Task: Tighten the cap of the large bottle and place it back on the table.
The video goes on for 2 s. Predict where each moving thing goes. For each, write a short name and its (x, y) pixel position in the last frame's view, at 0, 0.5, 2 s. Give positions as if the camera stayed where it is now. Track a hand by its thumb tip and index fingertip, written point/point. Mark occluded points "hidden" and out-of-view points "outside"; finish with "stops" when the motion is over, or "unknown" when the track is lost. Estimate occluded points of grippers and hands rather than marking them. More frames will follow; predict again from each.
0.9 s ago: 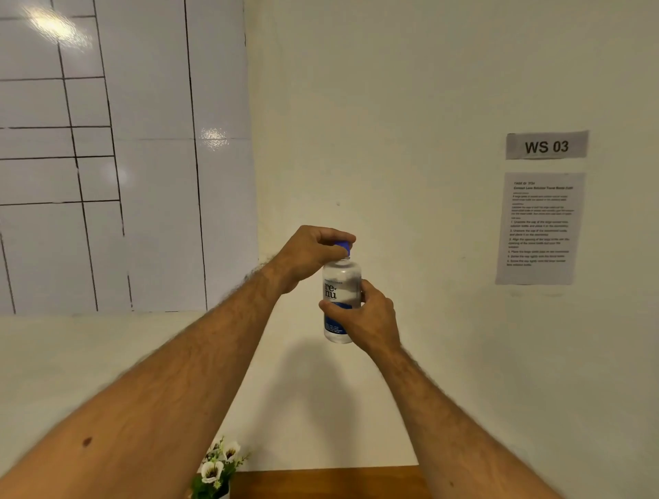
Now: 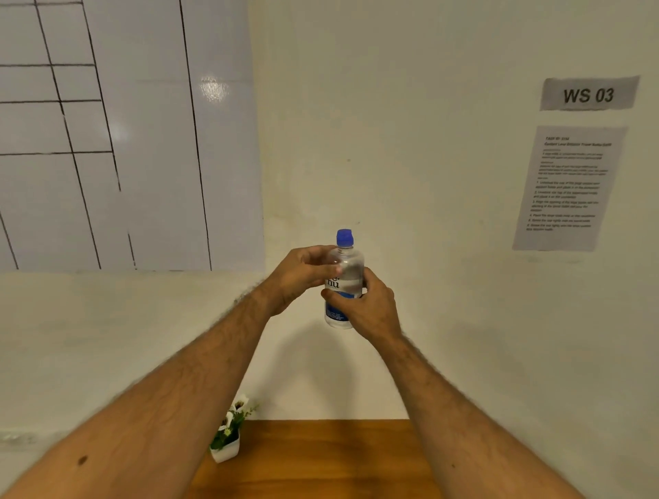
large clear bottle with blue cap: (344, 281) (330, 346) (331, 473)
left hand: (341, 267)/(345, 250) (324, 349)/(327, 323) (327, 488)/(324, 453)
right hand: (325, 290)/(344, 269) (312, 359)/(332, 337) (317, 494)/(333, 463)

